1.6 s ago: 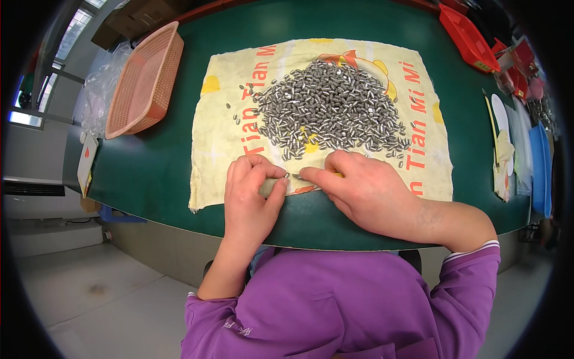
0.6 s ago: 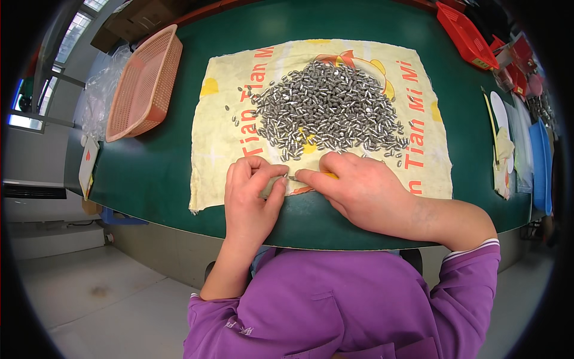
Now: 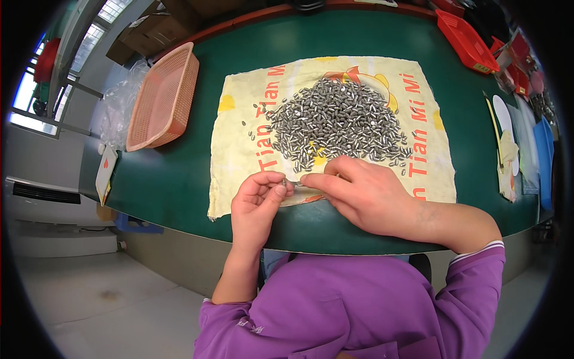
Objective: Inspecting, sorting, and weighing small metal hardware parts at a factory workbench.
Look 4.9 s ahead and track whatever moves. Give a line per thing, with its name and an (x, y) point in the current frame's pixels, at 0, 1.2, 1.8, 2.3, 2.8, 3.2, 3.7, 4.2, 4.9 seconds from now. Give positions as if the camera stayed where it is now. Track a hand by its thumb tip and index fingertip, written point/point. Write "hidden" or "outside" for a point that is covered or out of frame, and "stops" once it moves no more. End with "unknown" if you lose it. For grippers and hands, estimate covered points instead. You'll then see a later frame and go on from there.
yellow utility knife: (332, 180) (335, 180) (335, 180) (335, 179) (337, 182) hidden hidden hidden (321, 193)

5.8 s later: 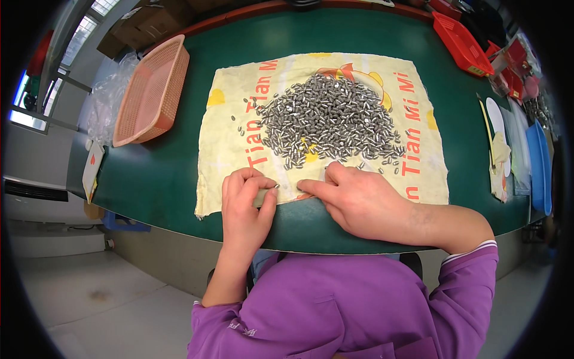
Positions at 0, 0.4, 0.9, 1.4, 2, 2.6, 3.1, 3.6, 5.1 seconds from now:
left hand: (273, 193)/(270, 186) (275, 192)/(271, 187) (281, 195)/(275, 191) (280, 195)/(275, 192) (280, 194)/(276, 193) (282, 192)/(282, 182) (273, 194)/(271, 182) (274, 194)/(271, 185) unknown
right hand: (332, 202)/(310, 186) (332, 195)/(313, 177) (319, 211)/(300, 187) (321, 219)/(300, 188) (320, 217)/(299, 190) (324, 216)/(303, 185) (320, 207)/(296, 181) (310, 202)/(291, 184) (311, 204)/(291, 185)

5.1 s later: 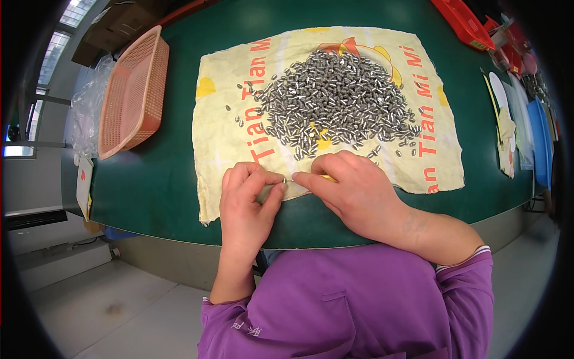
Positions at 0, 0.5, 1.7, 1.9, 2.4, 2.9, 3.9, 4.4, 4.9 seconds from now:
yellow utility knife: (327, 178) (325, 179) (477, 94) (475, 85) stops
white printed label: hidden hidden outside outside outside (413, 159) (504, 208) (518, 206) (539, 228)
right hand: (326, 194)/(303, 177) (320, 196)/(300, 180) (453, 75)/(447, 67) (381, 31)/(373, 17) outside (437, 178)/(436, 127) (519, 214)/(517, 204) (519, 226)/(517, 219) (536, 243)/(536, 241)

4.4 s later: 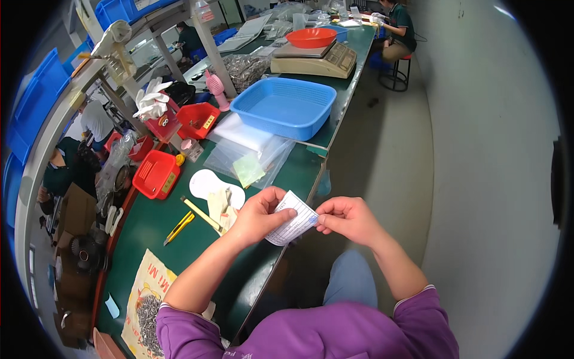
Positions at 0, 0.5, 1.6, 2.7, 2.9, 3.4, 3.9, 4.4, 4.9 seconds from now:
white printed label: (291, 219) (335, 176) (436, 106) (389, 33) (391, 27) (383, 23) (368, 18) (349, 16) (344, 13)
left hand: (292, 212)/(289, 202) (340, 172)/(344, 143) (433, 112)/(426, 87) (389, 38)/(384, 27) (393, 32)/(386, 22) (385, 27)/(377, 20) (369, 23)/(362, 15) (353, 20)/(342, 13) (349, 17)/(337, 11)
right hand: (320, 216)/(314, 213) (362, 176)/(361, 175) (438, 98)/(433, 101) (390, 31)/(389, 32) (392, 25)/(391, 27) (384, 20)/(383, 22) (368, 16)/(366, 18) (349, 13)/(349, 16) (344, 10)/(344, 13)

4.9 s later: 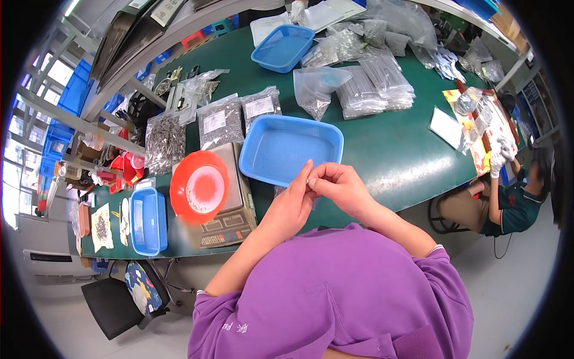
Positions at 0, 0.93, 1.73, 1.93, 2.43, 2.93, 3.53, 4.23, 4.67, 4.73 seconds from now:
left hand: (311, 196)/(307, 161) (312, 192)/(306, 156) (305, 188)/(301, 155) (305, 188)/(302, 154) (305, 187)/(304, 152) (306, 184)/(304, 152) (311, 186)/(307, 153) (311, 180)/(311, 163) (310, 176)/(302, 154) (312, 175)/(303, 153)
right hand: (311, 179)/(307, 183) (312, 172)/(310, 178) (309, 171)/(306, 175) (309, 171)/(305, 175) (309, 169)/(306, 173) (310, 167)/(307, 172) (313, 168)/(310, 172) (318, 172)/(319, 172) stops

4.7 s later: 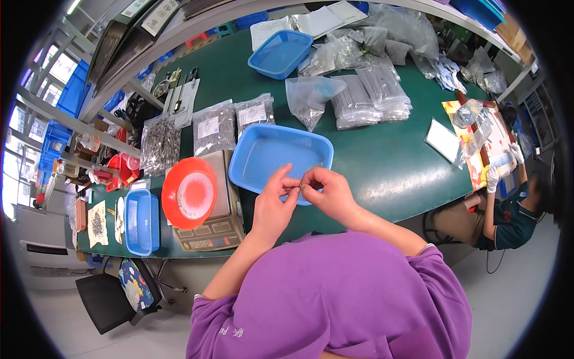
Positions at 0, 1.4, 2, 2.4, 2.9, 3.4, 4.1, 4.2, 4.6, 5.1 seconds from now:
white printed label: hidden (261, 180) (278, 207) (275, 193) (262, 196) (262, 201) (288, 174) stops
blue plastic basket: (281, 162) (281, 162) (281, 162) (281, 162) (281, 162) (339, 146) (383, 163) stops
left hand: (297, 189)/(288, 166) (257, 180)/(275, 174) (277, 183)/(303, 186) (274, 186)/(294, 184) (250, 205)/(247, 203) (247, 205)/(247, 201) (279, 174)/(278, 175) (279, 174)/(278, 175) (281, 177)/(268, 169) (287, 184)/(281, 164)
right hand: (304, 187)/(306, 185) (338, 177)/(332, 147) (304, 184)/(300, 185) (302, 180)/(301, 181) (312, 178)/(322, 159) (387, 165)/(387, 161) (311, 185)/(304, 166) (300, 188)/(292, 170) (295, 193)/(290, 172) (288, 191)/(284, 168)

